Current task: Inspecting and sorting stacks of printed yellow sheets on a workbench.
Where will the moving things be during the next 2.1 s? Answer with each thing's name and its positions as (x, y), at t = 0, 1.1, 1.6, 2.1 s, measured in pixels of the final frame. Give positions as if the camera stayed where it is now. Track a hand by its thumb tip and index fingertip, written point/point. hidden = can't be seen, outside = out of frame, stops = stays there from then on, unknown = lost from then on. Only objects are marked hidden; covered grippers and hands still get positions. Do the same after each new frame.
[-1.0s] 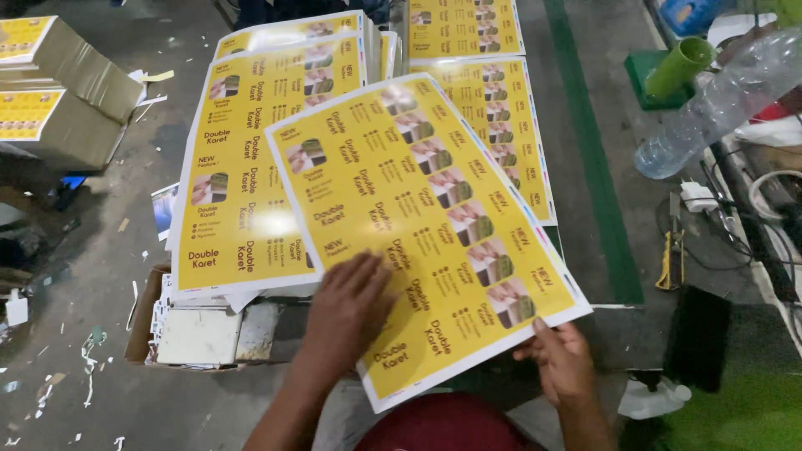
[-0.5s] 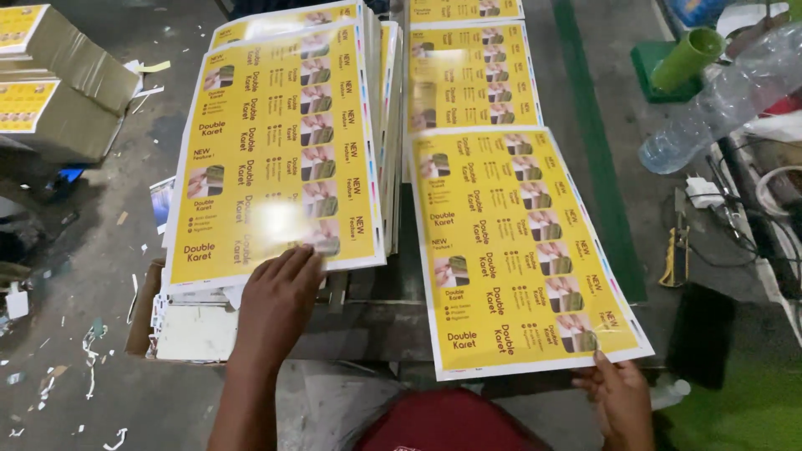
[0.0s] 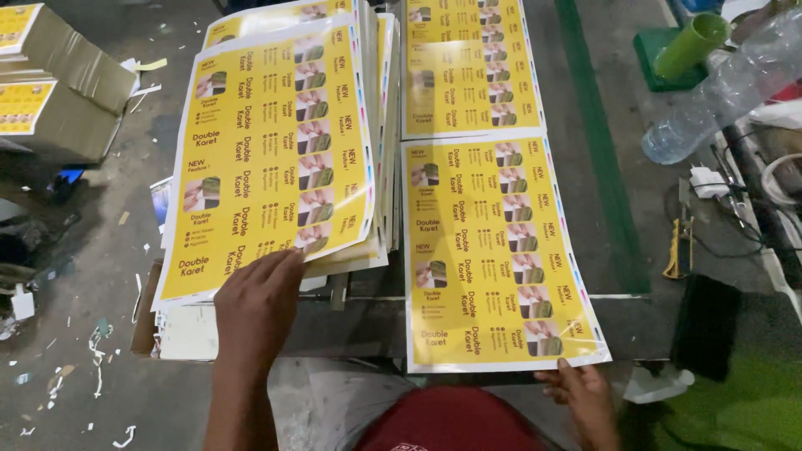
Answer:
yellow printed sheet: (497, 254) (479, 160) stops
yellow printed sheet: (272, 157) (360, 214) (457, 230) (511, 251)
left hand: (296, 268)/(297, 253) (459, 337)/(458, 305) (351, 295)/(332, 258) (304, 267)/(301, 251)
right hand: (565, 364)/(560, 358) (477, 324)/(466, 305) (572, 332)/(565, 319) (588, 357)/(582, 348)

